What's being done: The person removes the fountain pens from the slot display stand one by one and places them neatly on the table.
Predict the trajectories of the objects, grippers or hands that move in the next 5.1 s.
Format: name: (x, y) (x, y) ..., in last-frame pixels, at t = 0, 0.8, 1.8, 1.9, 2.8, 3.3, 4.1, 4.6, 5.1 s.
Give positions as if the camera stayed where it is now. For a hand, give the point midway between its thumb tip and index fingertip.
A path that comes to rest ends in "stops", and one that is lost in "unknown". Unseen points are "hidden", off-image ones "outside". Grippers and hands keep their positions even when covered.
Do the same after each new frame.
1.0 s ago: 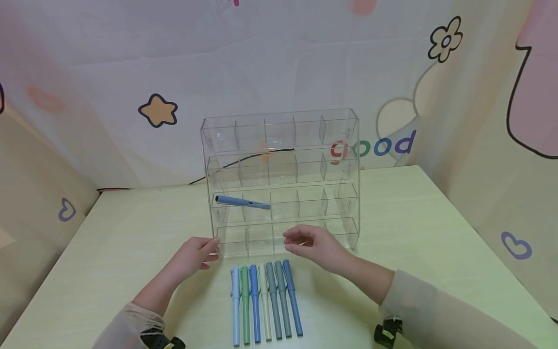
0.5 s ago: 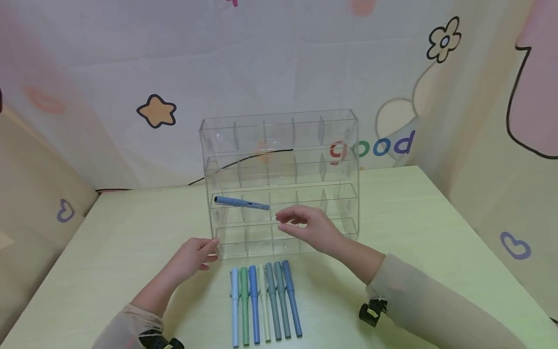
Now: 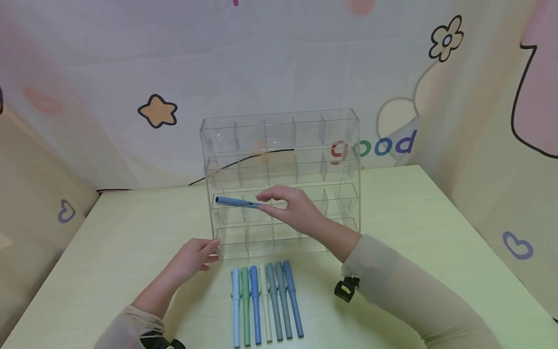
blue fountain pen: (242, 203) (242, 203) (245, 189) (249, 188) (302, 232) (321, 280) (329, 298) (310, 296) (304, 297)
right hand: (263, 202) (238, 199) (245, 185) (250, 184) (299, 222) (313, 254) (314, 270) (304, 265) (299, 264)

